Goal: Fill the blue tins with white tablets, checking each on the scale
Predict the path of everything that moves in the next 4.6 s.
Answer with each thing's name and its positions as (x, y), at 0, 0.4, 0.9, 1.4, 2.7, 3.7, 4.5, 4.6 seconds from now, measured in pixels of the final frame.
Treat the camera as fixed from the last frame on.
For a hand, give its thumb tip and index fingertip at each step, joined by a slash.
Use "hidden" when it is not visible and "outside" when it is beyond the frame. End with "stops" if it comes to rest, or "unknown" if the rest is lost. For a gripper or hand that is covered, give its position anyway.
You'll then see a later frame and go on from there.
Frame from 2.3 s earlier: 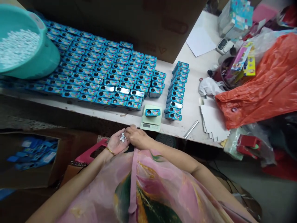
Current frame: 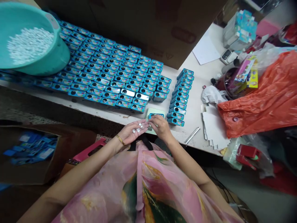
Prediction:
blue tin: (156, 116) (156, 116) (156, 117) (157, 116) (160, 95) stops
blue tin: (176, 122) (176, 122) (176, 122) (176, 122) (176, 117) (158, 119) stops
handful of white tablets: (138, 129) (129, 133) (126, 137) hidden (115, 128) (122, 135) (123, 134) (126, 133)
left hand: (141, 127)/(146, 121) (131, 130)/(134, 125) (131, 129)/(133, 129) (154, 116)/(154, 114) (120, 121)/(122, 120) (123, 129)/(127, 127) (122, 128)/(127, 124) (127, 128)/(132, 124)
right hand: (149, 122)/(147, 121) (171, 115)/(168, 113) (161, 118)/(161, 112) (162, 118)/(161, 112) (174, 123)/(174, 119) (170, 121)/(168, 116) (162, 123)/(166, 113) (161, 125)/(165, 115)

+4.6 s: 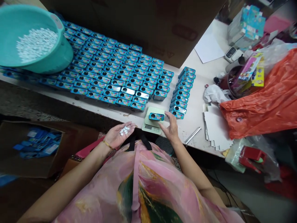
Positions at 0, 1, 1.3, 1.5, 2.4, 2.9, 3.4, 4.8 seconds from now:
handful of white tablets: (125, 131) (139, 120) (138, 122) (138, 125) (144, 121) (147, 118) hidden hidden
left hand: (126, 126)/(131, 122) (140, 115)/(144, 115) (136, 118)/(141, 117) (135, 121)/(140, 119) (130, 128)/(137, 126) (146, 115)/(149, 114) (151, 116)/(152, 113) (153, 117)/(156, 113)
right hand: (159, 123)/(163, 113) (152, 118)/(149, 117) (154, 116)/(150, 115) (149, 121)/(145, 119) (132, 137)/(130, 138) (152, 117)/(148, 115) (157, 116)/(153, 113) (176, 124)/(172, 121)

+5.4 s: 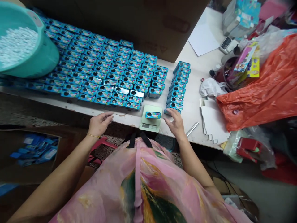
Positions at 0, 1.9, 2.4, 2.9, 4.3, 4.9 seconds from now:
blue tin: (172, 111) (172, 111) (169, 111) (151, 114) stops
handful of white tablets: hidden hidden hidden hidden (105, 147) (124, 138)
right hand: (166, 118)/(166, 110) (181, 128)/(179, 127) (169, 114)/(169, 110) (154, 117)/(151, 116) (111, 148)/(109, 150) (133, 136)/(130, 132)

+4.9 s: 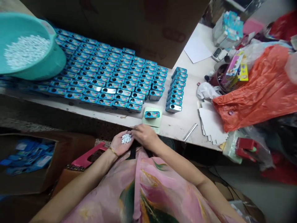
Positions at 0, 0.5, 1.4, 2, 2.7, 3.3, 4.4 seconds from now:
blue tin: (152, 115) (152, 100) stops
blue tin: (174, 108) (174, 108) (174, 108) (171, 116) (172, 119) stops
handful of white tablets: (126, 138) (125, 140) (135, 136) (142, 133) (140, 137) (148, 131) (143, 137)
left hand: (128, 132)/(129, 132) (128, 132)/(129, 134) (160, 122)/(159, 122) (145, 127)/(147, 127) (144, 130)/(147, 129) (150, 125)/(153, 124) (146, 131)/(149, 130)
right hand: (135, 135)/(132, 131) (154, 103)/(152, 96) (178, 121)/(177, 115) (177, 119)/(172, 117) (147, 136)/(145, 134) (155, 128)/(153, 127) (150, 139)/(147, 136)

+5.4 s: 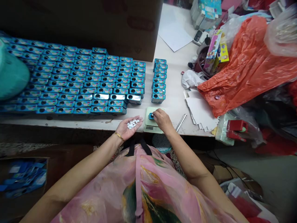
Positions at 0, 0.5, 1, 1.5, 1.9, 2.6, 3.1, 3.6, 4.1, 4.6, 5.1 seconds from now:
handful of white tablets: (133, 124) (109, 139) (87, 149) (117, 138) (129, 138) (132, 131) (130, 133) (122, 144) (129, 136) (139, 128) (129, 129)
left hand: (134, 119)/(138, 116) (110, 133)/(112, 131) (89, 144)/(91, 140) (119, 133)/(123, 129) (132, 130)/(137, 127) (135, 126)/(141, 123) (132, 128)/(137, 124) (125, 135)/(131, 131) (131, 129)/(134, 127) (141, 123)/(144, 121) (132, 124)/(138, 120)
right hand: (154, 115)/(152, 115) (137, 130)/(133, 130) (111, 122)/(111, 124) (155, 123)/(152, 120) (134, 140)/(130, 133) (148, 123)/(144, 121) (150, 122)/(145, 119) (128, 144)/(125, 143) (135, 135)/(134, 135) (145, 127)/(142, 126) (160, 116)/(157, 113)

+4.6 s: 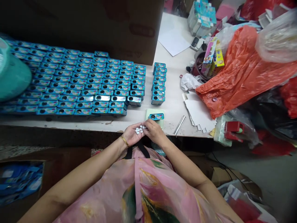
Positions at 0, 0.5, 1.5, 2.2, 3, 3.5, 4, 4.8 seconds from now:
blue tin: (156, 116) (156, 116) (156, 117) (157, 117) (141, 111) (132, 105) stops
blue tin: (158, 98) (158, 98) (158, 98) (158, 98) (158, 98) (157, 100) (153, 116) (156, 118)
handful of white tablets: (140, 129) (130, 130) hidden (115, 131) (106, 143) (105, 142) (119, 139) hidden
left hand: (142, 124)/(145, 123) (133, 125)/(138, 122) (151, 122)/(154, 121) (118, 128)/(121, 125) (111, 137)/(109, 138) (110, 136)/(108, 138) (123, 137)/(124, 132) (130, 137)/(130, 135)
right hand: (145, 128)/(142, 127) (161, 117)/(157, 115) (158, 124)/(154, 121) (175, 121)/(172, 118) (144, 115)/(142, 108) (158, 101)/(156, 99) (154, 119)/(152, 119) (169, 120)/(167, 118)

